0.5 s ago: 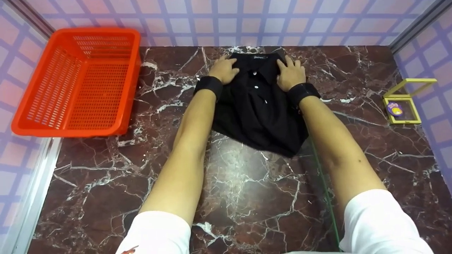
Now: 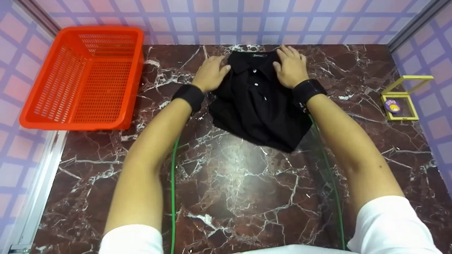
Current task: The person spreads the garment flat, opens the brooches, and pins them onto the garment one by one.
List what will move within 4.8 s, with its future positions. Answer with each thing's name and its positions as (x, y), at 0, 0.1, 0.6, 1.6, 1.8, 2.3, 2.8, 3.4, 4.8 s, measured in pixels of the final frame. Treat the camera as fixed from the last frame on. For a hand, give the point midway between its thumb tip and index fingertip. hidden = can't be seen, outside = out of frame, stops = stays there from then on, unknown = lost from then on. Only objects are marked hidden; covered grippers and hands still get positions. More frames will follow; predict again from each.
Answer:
black button-up shirt: (259, 101) (259, 101) (257, 104) (258, 108) (256, 108) (255, 114) (259, 121) (258, 124) (259, 130)

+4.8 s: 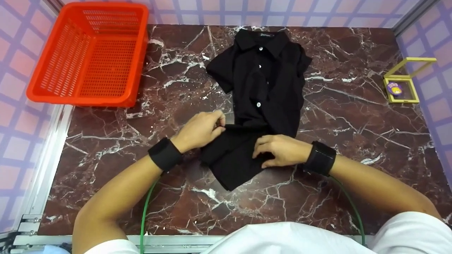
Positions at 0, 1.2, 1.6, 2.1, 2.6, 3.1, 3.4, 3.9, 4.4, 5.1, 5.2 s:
black button-up shirt: (263, 109) (263, 120) (263, 121) (260, 122) (260, 122) (259, 119) (259, 117) (258, 117) stops
left hand: (221, 124) (207, 139) (206, 149) (204, 142) (208, 89) (219, 81) (221, 82) (213, 78) (199, 72) (182, 67) (181, 66)
right hand: (255, 160) (288, 172) (290, 173) (284, 158) (250, 114) (230, 132) (236, 133) (240, 139) unknown

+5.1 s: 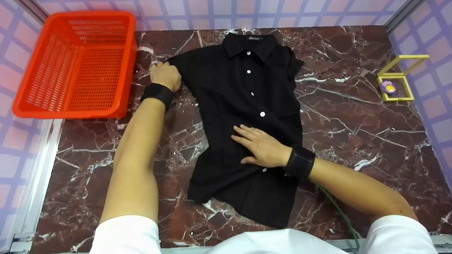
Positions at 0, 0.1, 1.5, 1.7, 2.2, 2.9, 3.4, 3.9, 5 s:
left hand: (173, 74) (171, 72) (160, 67) (155, 63) (142, 50) (147, 47) (152, 54) (161, 72) (258, 79)

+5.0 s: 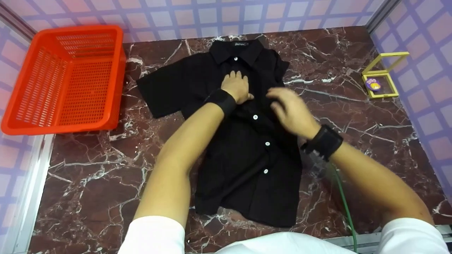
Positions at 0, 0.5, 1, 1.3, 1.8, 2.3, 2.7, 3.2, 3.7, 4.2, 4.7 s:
right hand: (267, 96) (284, 73) (277, 73) (283, 68) (304, 61) (306, 69) (314, 79) (329, 73) (336, 60) (341, 55) (337, 57)

